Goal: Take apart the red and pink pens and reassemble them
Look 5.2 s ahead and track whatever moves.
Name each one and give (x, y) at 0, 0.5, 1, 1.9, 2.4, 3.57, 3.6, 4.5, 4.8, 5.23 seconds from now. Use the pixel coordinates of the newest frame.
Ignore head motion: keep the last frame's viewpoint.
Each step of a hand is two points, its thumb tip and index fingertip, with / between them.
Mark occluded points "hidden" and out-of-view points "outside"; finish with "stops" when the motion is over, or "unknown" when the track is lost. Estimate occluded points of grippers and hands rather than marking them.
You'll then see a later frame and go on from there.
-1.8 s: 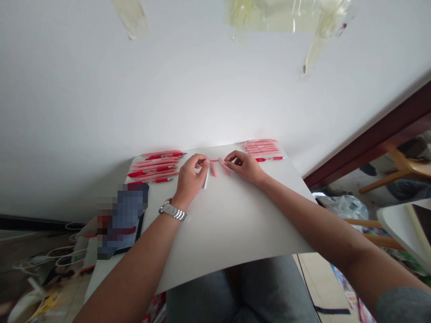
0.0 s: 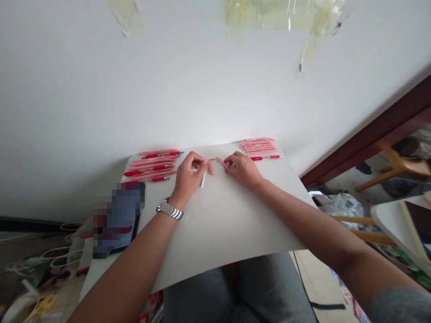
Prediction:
small thin red pen plunger: (212, 160) (212, 160) hidden hidden hidden hidden hidden hidden hidden (203, 156)
left hand: (206, 162)/(204, 163) (201, 161)/(209, 154) (205, 159)/(206, 154) (208, 159)/(209, 158) (211, 161)/(212, 160) (214, 166)/(216, 164) (215, 167)/(217, 163) (207, 159)/(212, 166) (201, 159)/(203, 156) (202, 157)/(200, 155)

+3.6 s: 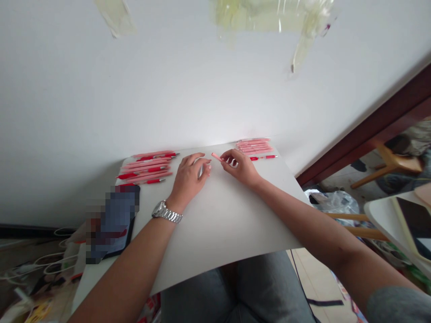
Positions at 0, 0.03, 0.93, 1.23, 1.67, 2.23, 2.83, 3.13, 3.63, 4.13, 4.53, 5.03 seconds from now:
left hand: (210, 167)/(212, 164) (210, 168)/(213, 164) (203, 160)/(208, 167) (196, 160)/(199, 157) (197, 158)/(196, 156) (198, 156)/(197, 155) (201, 158)/(201, 156) (202, 159)/(201, 157) (207, 163)/(206, 163) (206, 164)/(206, 163) (206, 163)/(207, 162) (204, 161)/(204, 160)
right hand: (223, 163)/(223, 161) (223, 163)/(223, 161) (223, 162)/(223, 160) (223, 163)/(223, 161) (222, 165)/(221, 162) (221, 167)/(219, 164) stops

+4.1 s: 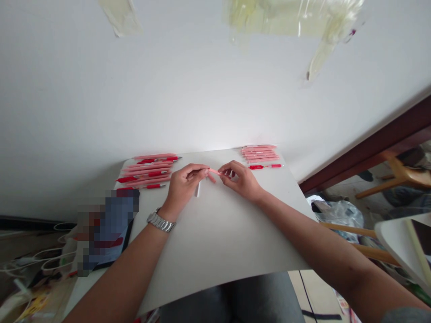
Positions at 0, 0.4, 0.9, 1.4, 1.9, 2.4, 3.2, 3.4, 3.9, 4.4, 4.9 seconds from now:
pink pen upper barrel: (216, 172) (216, 172) (217, 170) (226, 164) (222, 167) (225, 165) (226, 164) (227, 165) (225, 164) (224, 164) (219, 170)
white ink refill: (198, 188) (198, 188) (198, 188) (198, 188) (198, 188) (198, 180) (197, 177) (195, 175) (195, 173) (194, 168) (192, 166)
left hand: (209, 171)/(209, 170) (208, 171)/(209, 169) (206, 168)/(207, 167) (201, 166)/(200, 165) (198, 167)/(198, 167) (201, 175)/(200, 173) (197, 175)/(195, 178) (196, 171)/(194, 175) (197, 166)/(194, 168) (194, 162)/(192, 162) (191, 161)/(189, 160)
right hand: (223, 178)/(220, 175) (222, 178)/(220, 175) (221, 175)/(220, 172) (225, 167)/(229, 165) (222, 172)/(227, 169) (223, 170)/(229, 167) (224, 169)/(230, 167) (224, 169)/(229, 167) (224, 169)/(230, 167) (224, 171)/(229, 169) (225, 178)/(224, 173)

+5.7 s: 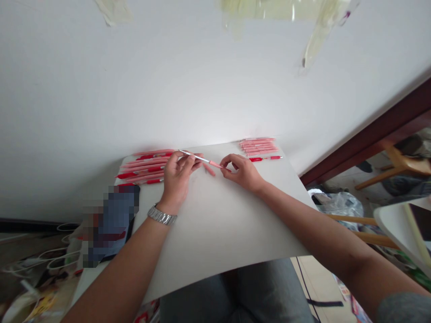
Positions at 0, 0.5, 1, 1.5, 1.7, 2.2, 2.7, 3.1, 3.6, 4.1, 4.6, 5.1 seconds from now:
left hand: (195, 157)/(192, 158) (197, 157)/(194, 159) (197, 157)/(193, 158) (199, 158)/(196, 159) (198, 158)/(195, 159) (200, 158)/(197, 159) (200, 159)/(197, 159) (201, 160)/(200, 160) (201, 159)/(200, 161) (201, 159)/(203, 162) (201, 159)/(204, 162) (198, 157)/(200, 160)

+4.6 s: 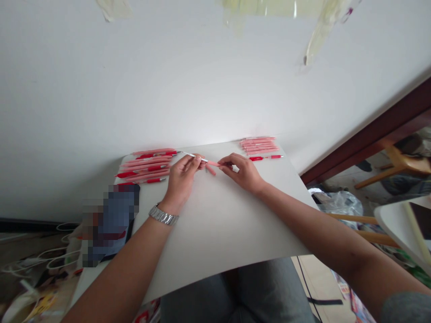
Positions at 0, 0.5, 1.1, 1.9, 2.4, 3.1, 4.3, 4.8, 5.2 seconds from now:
pink pen upper barrel: (215, 164) (216, 161) (228, 153) (233, 149) (227, 155) (225, 156) (218, 161) stops
left hand: (201, 158)/(204, 161) (198, 156)/(200, 159) (190, 153)/(193, 157) (191, 154)/(195, 157) (193, 154)/(196, 157) (194, 154)/(196, 157) (190, 153)/(193, 153) (204, 158)/(204, 158) (208, 161)/(209, 158)
right hand: (220, 167)/(220, 167) (221, 164)/(222, 163) (228, 156)/(229, 154) (230, 154)/(231, 153) (226, 160)/(226, 158) (226, 162)/(225, 146) (225, 166)/(218, 163) stops

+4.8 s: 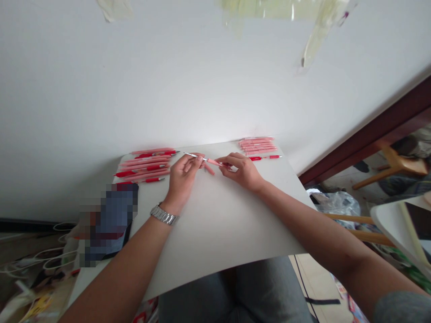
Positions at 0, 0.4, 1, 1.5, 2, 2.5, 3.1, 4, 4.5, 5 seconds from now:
pink pen lower grip section: (209, 170) (209, 170) (209, 170) (209, 169) (214, 165) (214, 165) (214, 165) (202, 173) stops
white ink refill: (199, 158) (201, 159) (208, 151) (208, 149) (208, 148) (208, 148) (209, 148) (208, 148) (208, 149) (207, 152)
left hand: (203, 158)/(203, 158) (207, 160)/(208, 158) (203, 159)/(203, 156) (201, 172)/(203, 166) (203, 172)/(204, 167) (203, 172)/(203, 169) (203, 169)/(202, 166) (199, 163)/(197, 161) (198, 162)/(194, 158) (196, 159)/(189, 157)

